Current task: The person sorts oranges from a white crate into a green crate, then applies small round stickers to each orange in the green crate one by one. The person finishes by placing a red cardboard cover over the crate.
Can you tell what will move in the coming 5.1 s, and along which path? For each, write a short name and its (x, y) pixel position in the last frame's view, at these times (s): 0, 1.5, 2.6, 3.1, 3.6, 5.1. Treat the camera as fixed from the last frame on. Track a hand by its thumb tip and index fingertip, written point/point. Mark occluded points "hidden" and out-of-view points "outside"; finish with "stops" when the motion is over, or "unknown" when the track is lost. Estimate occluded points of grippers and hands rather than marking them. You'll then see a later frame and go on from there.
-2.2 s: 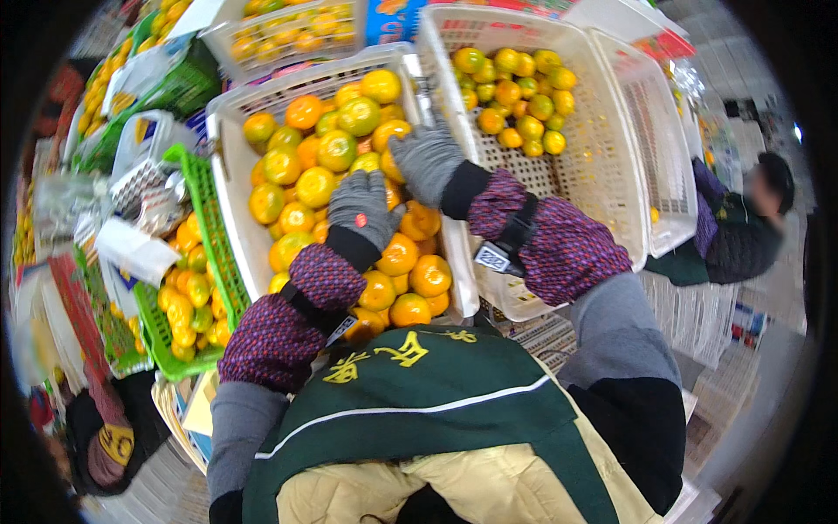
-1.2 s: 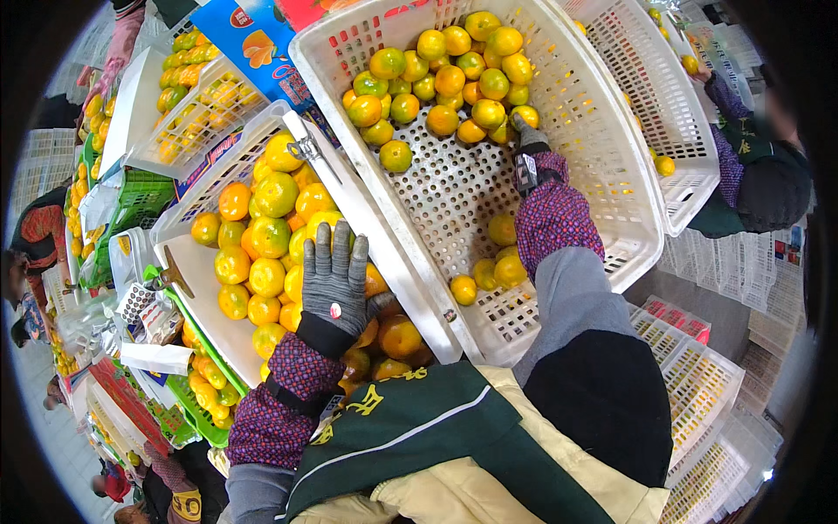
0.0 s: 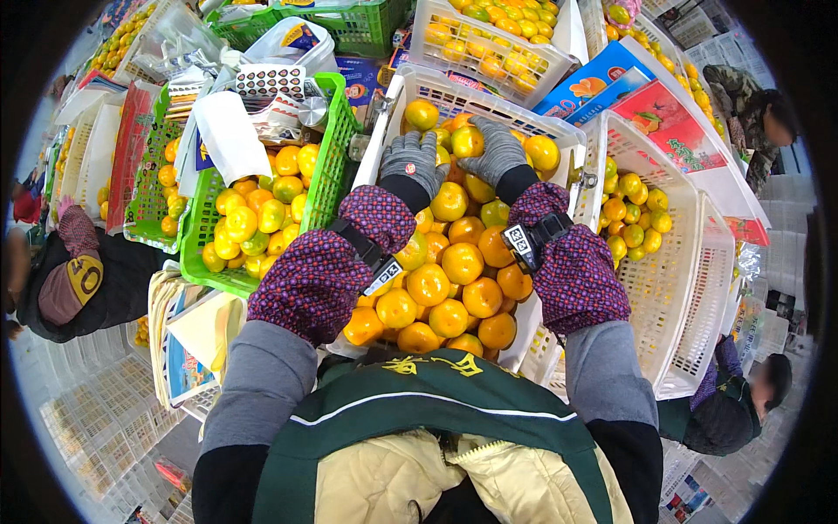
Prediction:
orange mandarin: hidden (589, 218) (496, 130) (478, 129) hidden hidden
left hand: (444, 169)/(428, 133) (416, 180)/(422, 153) (480, 161)/(469, 127) (469, 157)/(458, 125) (475, 182)/(489, 139) (516, 272)/(514, 236)
right hand: (458, 161)/(471, 121) (585, 226)/(601, 211) (488, 146)/(505, 114) (479, 141)/(488, 112) (629, 193)/(637, 186) (508, 293)/(537, 236)

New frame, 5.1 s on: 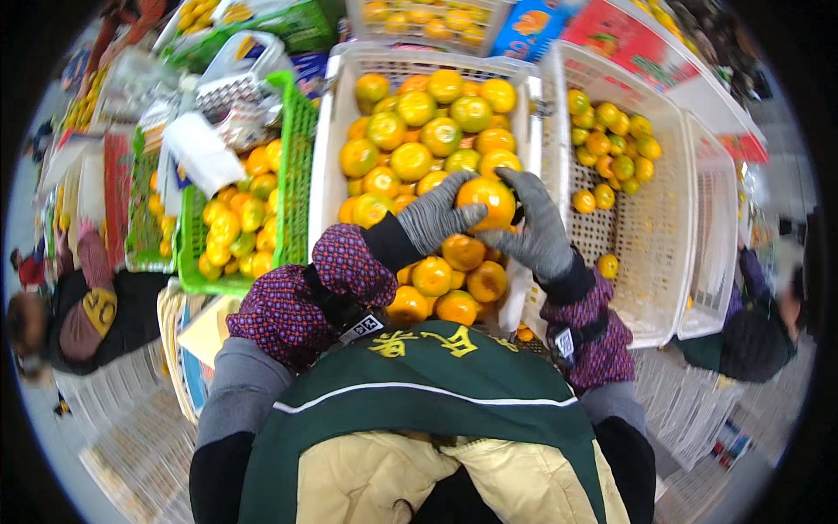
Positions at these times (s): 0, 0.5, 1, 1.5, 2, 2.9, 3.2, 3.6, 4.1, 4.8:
bright orange mandarin: (486, 204) (416, 188) (411, 183) (397, 188) hidden hidden hidden hidden hidden hidden
yellow-orange mandarin: hidden hidden hidden hidden hidden hidden hidden (580, 137) (373, 92) hidden
left hand: (483, 212)/(481, 179) (392, 231)/(376, 187) (401, 222)/(378, 185) (393, 228)/(373, 190) (383, 230)/(361, 191) (374, 227)/(359, 190) (375, 228)/(358, 194) (392, 229)/(370, 192) (376, 224)/(354, 193) (363, 222)/(343, 193)
right hand: (481, 236)/(499, 172) (408, 214)/(421, 164) (413, 207)/(410, 157) (399, 210)/(402, 171) (375, 194)/(382, 183) (576, 193)/(593, 201) (564, 201)/(583, 194) (578, 155)/(588, 118) (372, 112)/(378, 74) (519, 94)/(525, 74)

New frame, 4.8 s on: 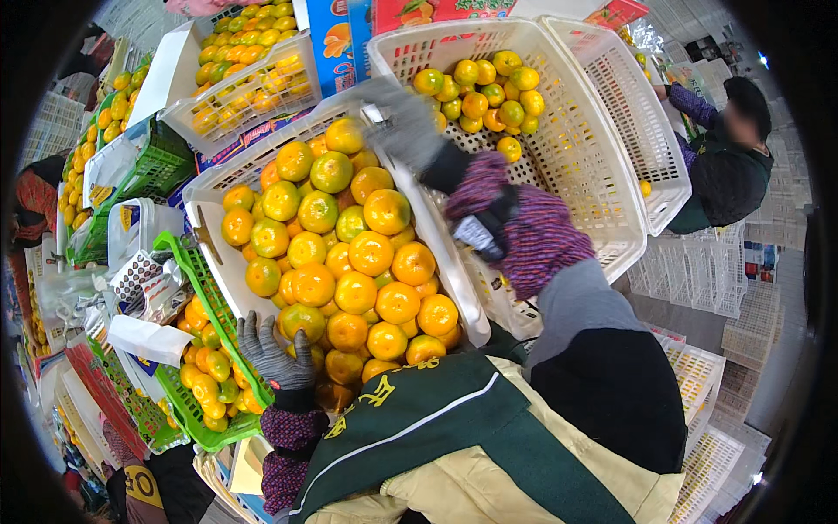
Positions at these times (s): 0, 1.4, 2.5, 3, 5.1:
golden mandarin: hidden (475, 139) (272, 246) (284, 319) (276, 318)
green-yellow mandarin: hidden hidden (310, 193) (244, 218) (238, 226)
left hand: (300, 331)/(268, 318) (277, 323)/(262, 306) (294, 257)/(246, 219) (308, 324)/(269, 300) (294, 322)/(260, 303)
right hand: (358, 129)/(351, 104) (498, 134)/(457, 135) (335, 205)/(319, 161) (247, 213)/(238, 199) (420, 135)/(429, 71)

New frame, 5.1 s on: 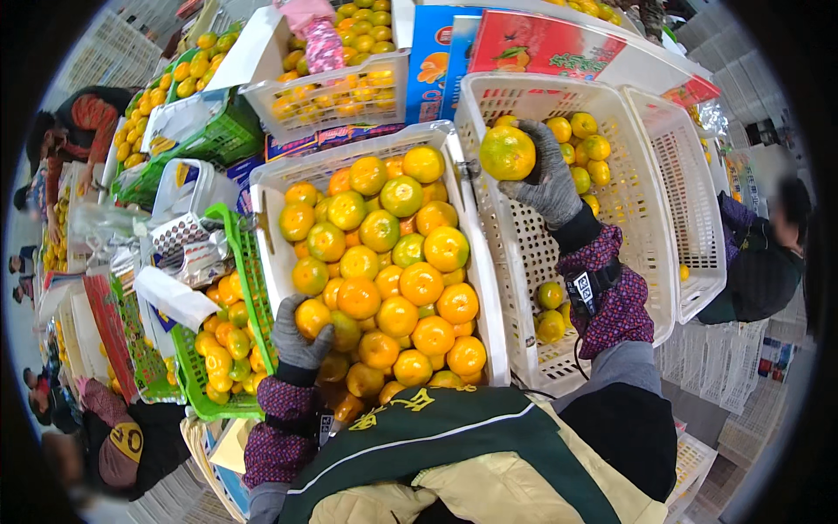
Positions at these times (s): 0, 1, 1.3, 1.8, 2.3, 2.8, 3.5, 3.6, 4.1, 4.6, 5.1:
golden mandarin: (313, 318) (306, 321) (307, 321) (309, 320) (308, 317) (302, 311) (387, 350) (372, 345) (335, 307) hidden hidden
green-yellow mandarin: (507, 152) (511, 268) stops
orange mandarin with green patch: hidden hidden hidden hidden hidden (515, 187) (419, 309) (390, 296) (337, 228) (322, 178) (319, 182)
left hand: (330, 326)/(301, 300) (326, 327)/(296, 300) (327, 328)/(295, 301) (328, 326)/(301, 298) (323, 322)/(298, 296) (304, 314)/(291, 287) (392, 308)/(407, 279) (367, 308)/(389, 278) (340, 277)/(327, 252) (341, 214)/(342, 206) (338, 218)/(331, 211)
right hand: (497, 185)/(517, 124) (535, 169)/(548, 148) (464, 166)/(481, 139) (481, 180)/(493, 162) (476, 203)/(487, 190) (508, 206)/(521, 170) (438, 327)/(388, 276) (425, 318)/(383, 259) (349, 256)/(329, 203) (328, 197)/(319, 159) (329, 201)/(318, 165)

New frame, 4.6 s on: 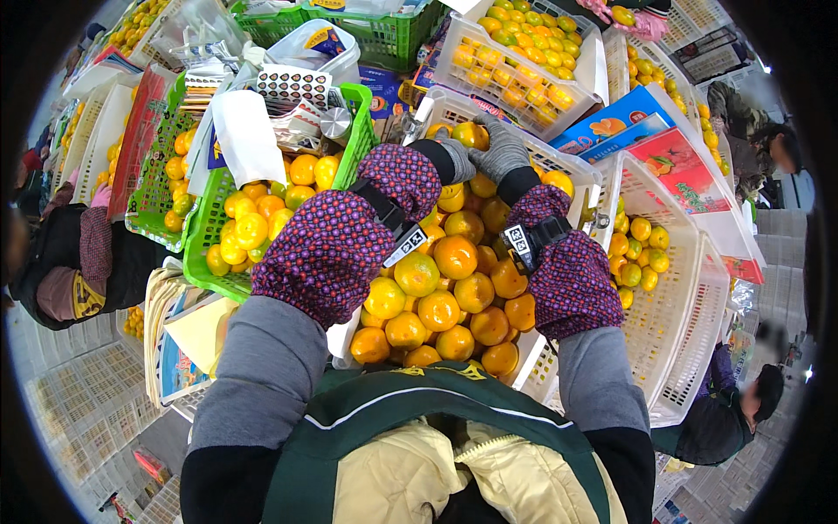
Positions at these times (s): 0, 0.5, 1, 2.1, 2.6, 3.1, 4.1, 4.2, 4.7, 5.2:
bright orange mandarin: hidden hidden hidden hidden hidden (624, 283) (404, 225) stops
left hand: (469, 177)/(466, 171) (465, 178)/(455, 167) (441, 154)/(432, 147) (355, 233)/(334, 199) (346, 232)/(325, 204) (372, 234)/(354, 213) (395, 236)/(373, 216) (394, 237)/(373, 217) (398, 241)/(388, 207) (432, 242)/(427, 215)
right hand: (464, 155)/(476, 120) (459, 158)/(469, 123) (464, 135)/(466, 130) (583, 272)/(594, 260) (611, 237)/(621, 229) (605, 303)/(631, 259) (403, 245)/(411, 194) (399, 252)/(400, 202) (420, 248)/(434, 194) (444, 264)/(453, 227)

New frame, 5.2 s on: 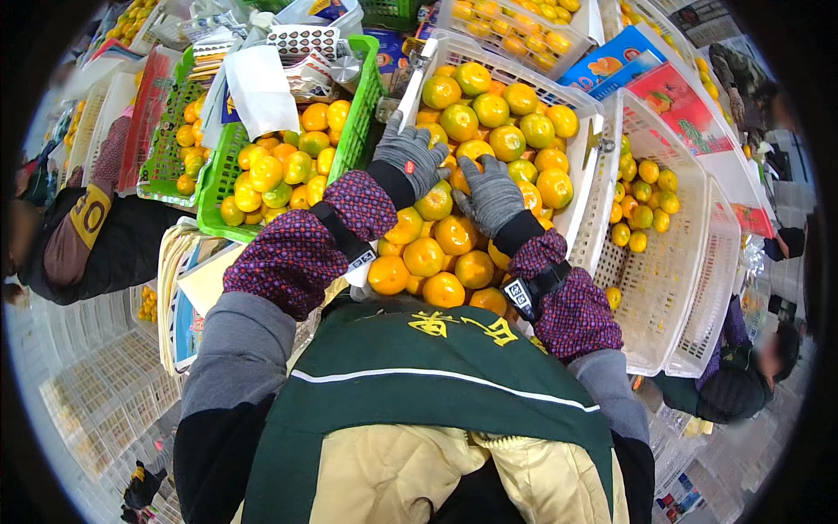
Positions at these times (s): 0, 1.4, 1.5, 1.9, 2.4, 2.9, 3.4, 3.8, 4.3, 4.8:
yellow mandarin: hidden (535, 168) (527, 167) (488, 167) hidden hidden hidden hidden hidden hidden
yellow-orange mandarin: hidden hidden hidden hidden (507, 163) (507, 163) (540, 147) (535, 158) hidden hidden
left hand: (445, 171)/(438, 147) (473, 195)/(476, 149) (474, 199)/(479, 156) (471, 199)/(467, 160) (339, 168)/(318, 142) (305, 178)/(300, 142) (508, 175)/(503, 127) (524, 184)/(512, 154) (289, 170)/(280, 155) (278, 194)/(254, 162)
right hand: (458, 193)/(464, 158) (524, 174)/(530, 148) (519, 173)/(526, 149) (482, 173)/(486, 147) (506, 185)/(501, 147) (500, 171)/(508, 134) (530, 145)/(539, 125) (539, 155)/(540, 137) (565, 155)/(577, 131) (444, 190)/(447, 159)

